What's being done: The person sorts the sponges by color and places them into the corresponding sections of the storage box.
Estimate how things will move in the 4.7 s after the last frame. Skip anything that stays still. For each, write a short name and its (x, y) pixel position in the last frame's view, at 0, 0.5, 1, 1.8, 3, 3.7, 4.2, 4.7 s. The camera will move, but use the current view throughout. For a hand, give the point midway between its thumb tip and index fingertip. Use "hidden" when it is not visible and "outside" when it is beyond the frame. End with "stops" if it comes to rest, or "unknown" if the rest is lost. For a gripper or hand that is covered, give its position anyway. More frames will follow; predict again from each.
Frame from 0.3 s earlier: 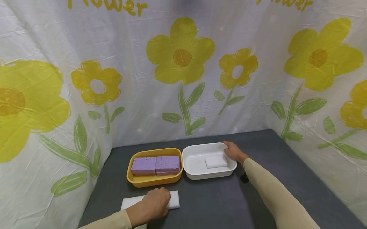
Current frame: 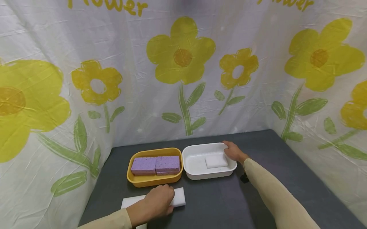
white sponge: (175, 198) (185, 182) (196, 165) (213, 158) (219, 158) stops
left hand: (168, 201) (178, 185) (189, 167) (205, 160) (214, 159) (210, 160) (201, 164) (183, 176)

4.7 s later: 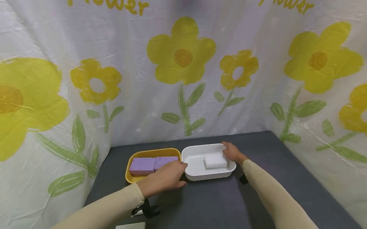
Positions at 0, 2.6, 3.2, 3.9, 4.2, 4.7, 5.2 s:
white sponge: (131, 226) (148, 221) (176, 182) (195, 159) (198, 161) (200, 165) (200, 164)
left hand: (182, 177) (144, 224) (172, 185) (189, 162) (192, 163) (194, 167) (196, 165)

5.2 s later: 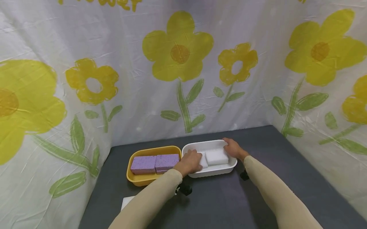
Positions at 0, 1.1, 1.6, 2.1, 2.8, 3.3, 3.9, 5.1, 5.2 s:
white sponge: (127, 202) (127, 202) (127, 202) (127, 202) (135, 214) (137, 212) (140, 211) (204, 159) (204, 159)
left hand: (197, 163) (195, 160) (183, 172) (154, 192) (138, 205) (136, 206) (138, 204) (194, 159) (195, 159)

